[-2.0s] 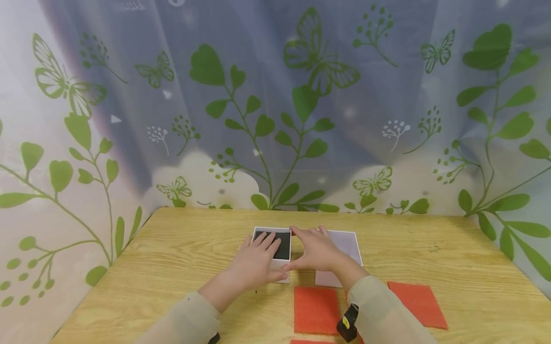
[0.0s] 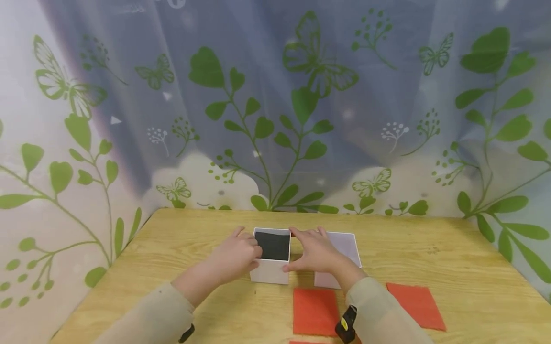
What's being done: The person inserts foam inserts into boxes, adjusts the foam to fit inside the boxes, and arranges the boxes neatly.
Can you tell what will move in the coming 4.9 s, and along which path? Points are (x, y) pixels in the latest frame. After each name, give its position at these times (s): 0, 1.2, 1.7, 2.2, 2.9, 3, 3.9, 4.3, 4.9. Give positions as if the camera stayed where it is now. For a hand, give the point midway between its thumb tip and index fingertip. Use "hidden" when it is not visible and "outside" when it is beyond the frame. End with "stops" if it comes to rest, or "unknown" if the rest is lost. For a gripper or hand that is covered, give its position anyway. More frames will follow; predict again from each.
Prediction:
left hand: (258, 259) (285, 262) (285, 263) (282, 259) (271, 254) (271, 254) (275, 260) (276, 259) (283, 254)
right hand: (285, 243) (285, 243) (286, 243) (286, 243) (285, 243) (285, 243) (286, 243) (285, 239) (303, 232)

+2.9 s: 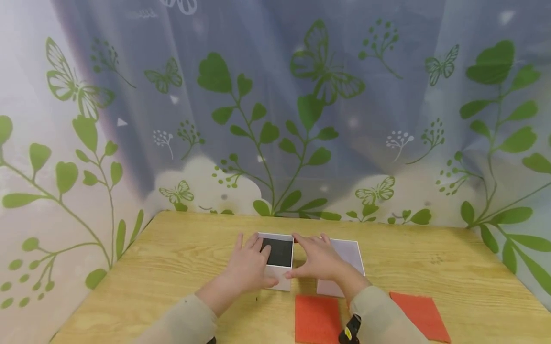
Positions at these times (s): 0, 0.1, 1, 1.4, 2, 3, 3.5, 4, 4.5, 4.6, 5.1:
left hand: (273, 259) (274, 259) (278, 266) (279, 265) (286, 260) (321, 256) (323, 251) stops
right hand: (287, 249) (288, 249) (289, 249) (288, 245) (307, 238) (346, 258) (346, 260) (345, 260) (369, 280) (375, 284) (395, 299)

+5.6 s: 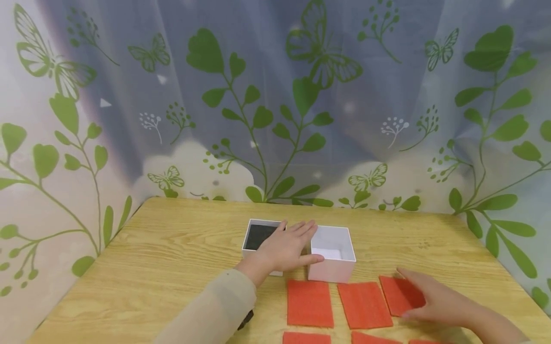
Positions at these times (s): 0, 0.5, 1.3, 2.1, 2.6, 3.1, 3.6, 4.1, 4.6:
red foam square: (364, 305) (364, 305) (365, 306) (367, 309) (368, 309) (368, 309) (369, 303) (379, 298) (383, 287)
right hand: (391, 284) (388, 290) (362, 296) (360, 299) (359, 299) (357, 299) (358, 293) (368, 287) (374, 276)

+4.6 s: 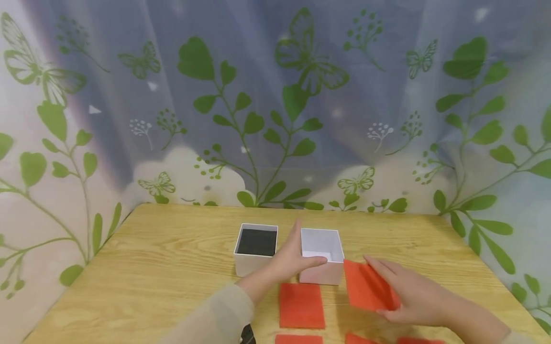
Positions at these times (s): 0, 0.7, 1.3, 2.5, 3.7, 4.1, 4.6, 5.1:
red foam square: (369, 286) (349, 257) (329, 244) (321, 245) (322, 244) (322, 243) stops
right hand: (362, 276) (348, 248) (326, 235) (319, 235) (323, 237) (323, 238) (309, 233) (297, 239)

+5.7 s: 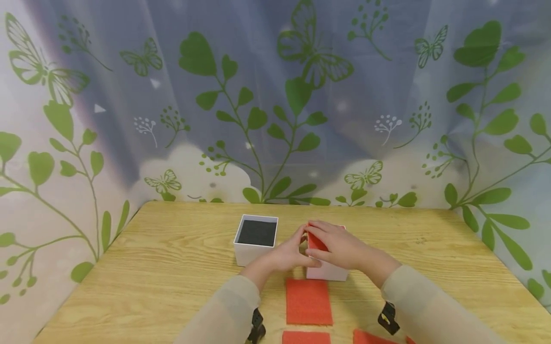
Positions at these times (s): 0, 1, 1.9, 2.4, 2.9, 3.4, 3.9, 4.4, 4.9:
right hand: (305, 236) (312, 262) (327, 258) (339, 257) (338, 252) (338, 253) (322, 251) (311, 256) (310, 257)

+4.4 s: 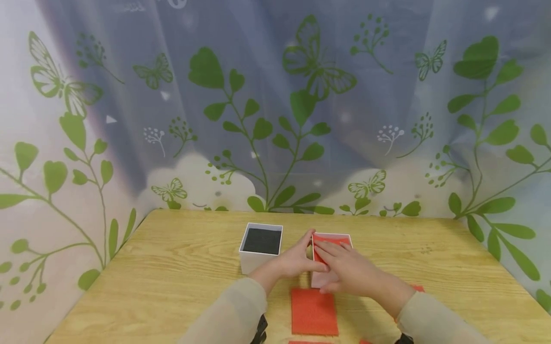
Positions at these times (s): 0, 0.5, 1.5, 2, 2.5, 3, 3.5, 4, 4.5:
right hand: (316, 263) (315, 264) (318, 269) (317, 269) (322, 269) (342, 271) (341, 267) (338, 261) (318, 262)

